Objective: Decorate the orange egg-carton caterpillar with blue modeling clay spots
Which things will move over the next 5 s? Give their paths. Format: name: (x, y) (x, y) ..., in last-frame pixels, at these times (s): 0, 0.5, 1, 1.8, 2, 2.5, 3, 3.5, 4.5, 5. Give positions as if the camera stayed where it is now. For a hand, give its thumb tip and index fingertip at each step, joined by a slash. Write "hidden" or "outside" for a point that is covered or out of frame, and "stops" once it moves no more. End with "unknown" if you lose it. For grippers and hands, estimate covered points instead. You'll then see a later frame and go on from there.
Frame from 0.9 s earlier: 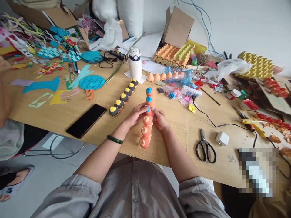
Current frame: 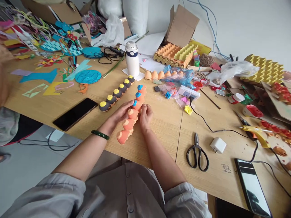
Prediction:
orange egg-carton caterpillar with blue spots: (133, 113) (133, 113) (150, 116) (150, 112) (150, 112) (152, 114) (149, 113) stops
small lump of blue modeling clay: hidden hidden (166, 116) (162, 116) (161, 116) (158, 116) hidden hidden hidden hidden
left hand: (136, 100)/(139, 105) (136, 102)/(140, 102) (154, 107)/(155, 103) (151, 101)/(153, 101) (151, 104)/(154, 101) (155, 112)/(156, 101) (151, 101)/(155, 107) (154, 106)/(155, 103) (154, 109)/(153, 103) (152, 109)/(154, 106)
right hand: (143, 104)/(141, 109) (141, 103)/(141, 112) (160, 113)/(161, 110) (154, 107)/(154, 114) (154, 107)/(154, 114) (158, 108)/(158, 118) (156, 107)/(159, 120) (153, 107)/(157, 120) (154, 107)/(155, 118) (154, 108)/(155, 117)

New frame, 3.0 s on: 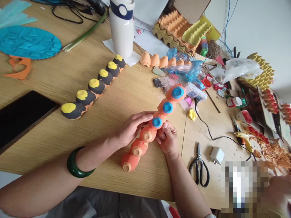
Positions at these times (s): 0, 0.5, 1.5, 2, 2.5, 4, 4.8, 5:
orange egg-carton caterpillar with blue spots: (152, 128) (149, 130) (148, 128) (151, 130) (150, 132) (149, 123) (145, 128) (145, 129)
small lump of blue modeling clay: hidden hidden hidden hidden hidden (161, 130) (166, 121) (167, 119)
left hand: (158, 114)/(160, 118) (160, 120)/(158, 109) (159, 122)/(157, 111) (158, 124)/(159, 118) (160, 123)/(156, 114) (154, 114)/(154, 107) (150, 114)/(157, 108) (149, 114)/(159, 113)
right hand: (164, 122)/(163, 134) (159, 121)/(160, 134) (159, 120)/(157, 131) (160, 122)/(158, 130) (159, 124)/(156, 130) (160, 118)/(158, 116) (166, 117)/(166, 120) (163, 119)/(166, 115)

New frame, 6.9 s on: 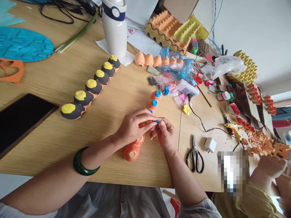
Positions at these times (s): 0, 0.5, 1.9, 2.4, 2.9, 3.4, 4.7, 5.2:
small lump of blue modeling clay: (157, 122) (157, 123) (164, 118) (160, 123) (166, 116) (157, 123) stops
left hand: (155, 121)/(160, 120) (158, 124)/(159, 122) (157, 120)/(157, 118) (153, 119)/(151, 123) (155, 119)/(156, 116) (157, 122)/(161, 121) stops
right hand: (159, 120)/(153, 126) (159, 122)/(153, 128) (163, 120)/(162, 117) (157, 124)/(158, 121) (166, 117)/(162, 116) (161, 120)/(154, 128) (159, 123)/(153, 125) (160, 123)/(153, 124)

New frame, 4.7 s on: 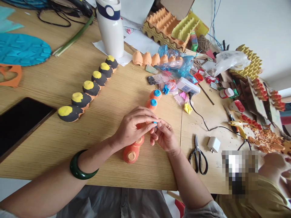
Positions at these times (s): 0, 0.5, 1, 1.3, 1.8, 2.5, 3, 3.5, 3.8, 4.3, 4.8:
small lump of blue modeling clay: (155, 123) (155, 123) (153, 121) (154, 119) (162, 120) (152, 117) (163, 131) (161, 131) (160, 131) (160, 132) (161, 133)
left hand: (155, 122)/(160, 122) (156, 122)/(160, 122) (155, 121)/(159, 121) (153, 116)/(155, 114) (144, 105)/(144, 105) (155, 116)/(155, 116) (155, 119)/(158, 118) (153, 121)/(160, 119) (154, 121)/(160, 115) (153, 117)/(159, 118) (154, 120)/(160, 116)
right hand: (158, 123)/(152, 125) (159, 123)/(153, 124) (158, 121)/(155, 121) (158, 121)/(155, 120) (163, 115)/(157, 114) (159, 121)/(153, 121) (158, 118)/(155, 127) (157, 119)/(155, 128) (157, 118)/(155, 131) (156, 117)/(152, 125) (156, 121)/(150, 124)

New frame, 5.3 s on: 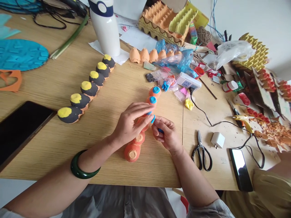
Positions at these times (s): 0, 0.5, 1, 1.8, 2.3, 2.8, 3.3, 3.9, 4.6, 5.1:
small lump of blue modeling clay: (161, 131) (160, 132) (161, 131) (162, 128) (157, 123) (157, 118) (155, 119) (164, 126) (165, 121) (167, 120)
left hand: (153, 116)/(160, 109) (155, 118)/(157, 118) (154, 118)/(158, 119) (157, 113)/(153, 117) (160, 121)/(161, 110) (159, 120)/(151, 125) (162, 117)/(152, 126) (160, 122)/(152, 125) (151, 107)/(146, 115) (156, 109)/(148, 116)
right hand: (154, 120)/(150, 122) (153, 122)/(151, 125) (156, 119)/(155, 127) (156, 117)/(151, 116) (152, 124)/(150, 122) (154, 119)/(153, 115) (155, 118)/(154, 118) (152, 119)/(152, 120) (168, 115)/(164, 109) (167, 107)/(167, 119)

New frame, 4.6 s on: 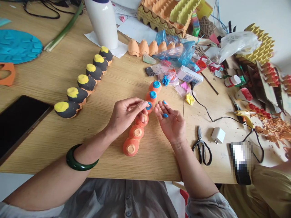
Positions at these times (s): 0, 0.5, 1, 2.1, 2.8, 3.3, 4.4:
small lump of blue modeling clay: (165, 116) (167, 115) (169, 115) (163, 126) (156, 114) (162, 114) (157, 114)
left hand: (151, 101)/(146, 109) (156, 103)/(147, 111) (154, 104)/(147, 111) (161, 111)/(149, 126) (156, 115)/(158, 116) (158, 106)/(149, 109) (155, 112)/(154, 116)
right hand: (168, 110)/(164, 103) (167, 102)/(167, 114) (173, 96)/(166, 115) (152, 118)/(148, 111) (155, 113)/(152, 121) (160, 116)/(161, 105) (153, 116)/(154, 110)

